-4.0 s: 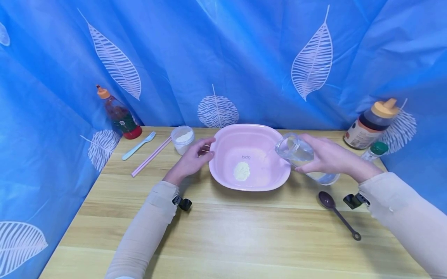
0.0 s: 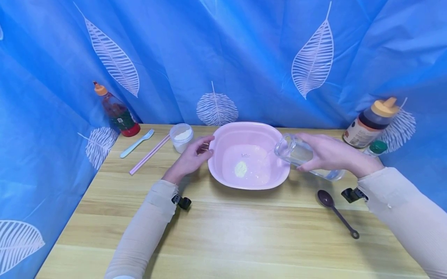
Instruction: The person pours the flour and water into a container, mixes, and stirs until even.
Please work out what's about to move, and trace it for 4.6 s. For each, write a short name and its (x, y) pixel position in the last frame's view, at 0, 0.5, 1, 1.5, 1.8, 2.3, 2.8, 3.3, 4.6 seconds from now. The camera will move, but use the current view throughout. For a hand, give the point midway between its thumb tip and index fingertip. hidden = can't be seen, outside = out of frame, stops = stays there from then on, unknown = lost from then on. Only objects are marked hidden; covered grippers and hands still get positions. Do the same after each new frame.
clear drinking glass: (308, 157) (308, 156) (308, 156) (309, 158) (309, 158) (314, 150) (324, 147) (333, 140) (336, 134)
right hand: (297, 154) (296, 154) (296, 154) (297, 153) (298, 153) (309, 146) (321, 140) (333, 133) (339, 126)

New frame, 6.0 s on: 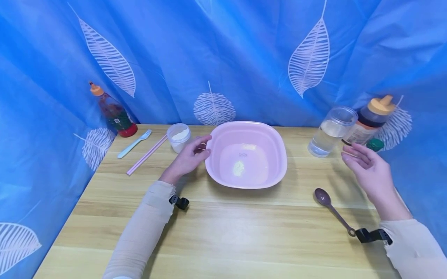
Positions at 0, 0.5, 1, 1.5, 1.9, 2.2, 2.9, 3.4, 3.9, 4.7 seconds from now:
brown long-handled spoon: (334, 211) (334, 211) (334, 211) (335, 211) (332, 209) (332, 205) (328, 181) (309, 168) (293, 162) (287, 160)
right hand: (350, 150) (351, 177) (345, 201) (341, 215) (338, 214) (339, 210) (334, 187) (316, 170) (300, 165) (300, 163)

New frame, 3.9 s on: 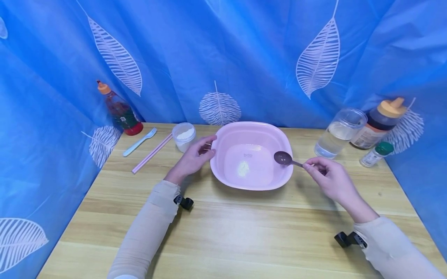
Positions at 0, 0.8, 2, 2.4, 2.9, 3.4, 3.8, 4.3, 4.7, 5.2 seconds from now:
brown long-handled spoon: (300, 164) (294, 161) (280, 154) (276, 166) (266, 162) (267, 153) (263, 153) (258, 162) (266, 164) (267, 169)
right hand: (307, 167) (307, 164) (287, 152) (283, 164) (272, 162) (271, 153) (266, 155) (264, 163) (273, 164) (273, 169)

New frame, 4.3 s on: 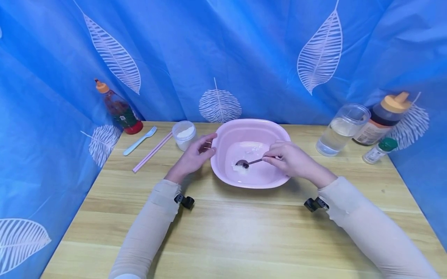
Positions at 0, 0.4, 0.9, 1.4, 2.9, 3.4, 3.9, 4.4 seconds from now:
brown long-handled spoon: (259, 160) (267, 162) (268, 167) (260, 157) (271, 145) (260, 150) (260, 157) (270, 147)
right hand: (264, 161) (274, 163) (274, 168) (266, 157) (274, 146) (263, 151) (265, 158) (272, 148)

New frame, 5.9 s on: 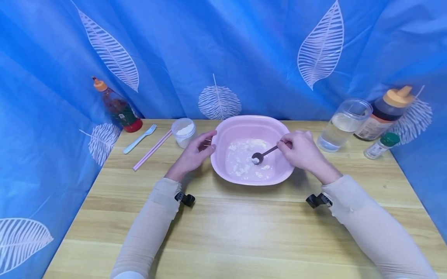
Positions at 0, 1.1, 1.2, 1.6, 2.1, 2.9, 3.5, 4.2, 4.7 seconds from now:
brown long-handled spoon: (272, 149) (269, 152) (272, 150) (271, 144) (269, 152) (261, 153) (276, 144) (259, 153) (273, 148)
right hand: (280, 146) (277, 148) (280, 147) (278, 142) (277, 148) (269, 149) (284, 143) (267, 152) (283, 145)

